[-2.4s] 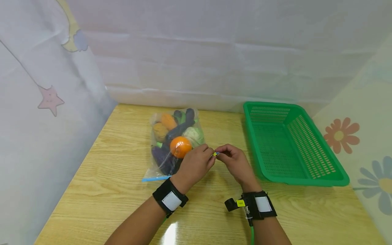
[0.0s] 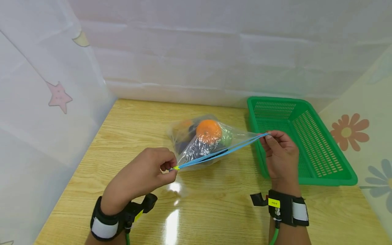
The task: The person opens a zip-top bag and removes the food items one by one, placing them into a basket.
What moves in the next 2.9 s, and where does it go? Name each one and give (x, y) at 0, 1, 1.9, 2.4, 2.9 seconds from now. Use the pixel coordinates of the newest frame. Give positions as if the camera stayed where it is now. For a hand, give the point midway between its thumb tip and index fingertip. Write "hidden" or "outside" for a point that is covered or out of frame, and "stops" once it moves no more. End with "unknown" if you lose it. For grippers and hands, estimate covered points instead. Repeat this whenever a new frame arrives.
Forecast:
plump purple eggplant: (185, 148) (185, 148) (185, 148) (206, 156) (205, 159)
left hand: (176, 172) (203, 164) (199, 146) (193, 145) (192, 145)
right hand: (272, 135) (261, 137) (231, 147) (209, 156) (208, 161)

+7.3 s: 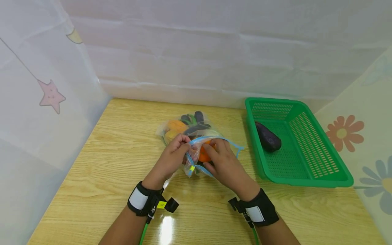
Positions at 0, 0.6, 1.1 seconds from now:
orange: (206, 151) (208, 155) (233, 142)
right hand: (206, 157) (210, 159) (240, 146)

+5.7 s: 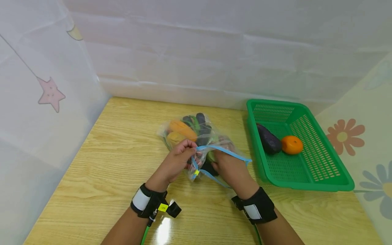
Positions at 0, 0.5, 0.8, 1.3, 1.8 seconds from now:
clear zip-top bag with blue seal: (203, 145) (203, 148) (203, 150) (204, 153) (201, 154)
pale green cabbage: (217, 151) (215, 163) (216, 166) (217, 169) (219, 174)
right hand: (217, 159) (215, 164) (216, 169) (219, 173) (227, 179)

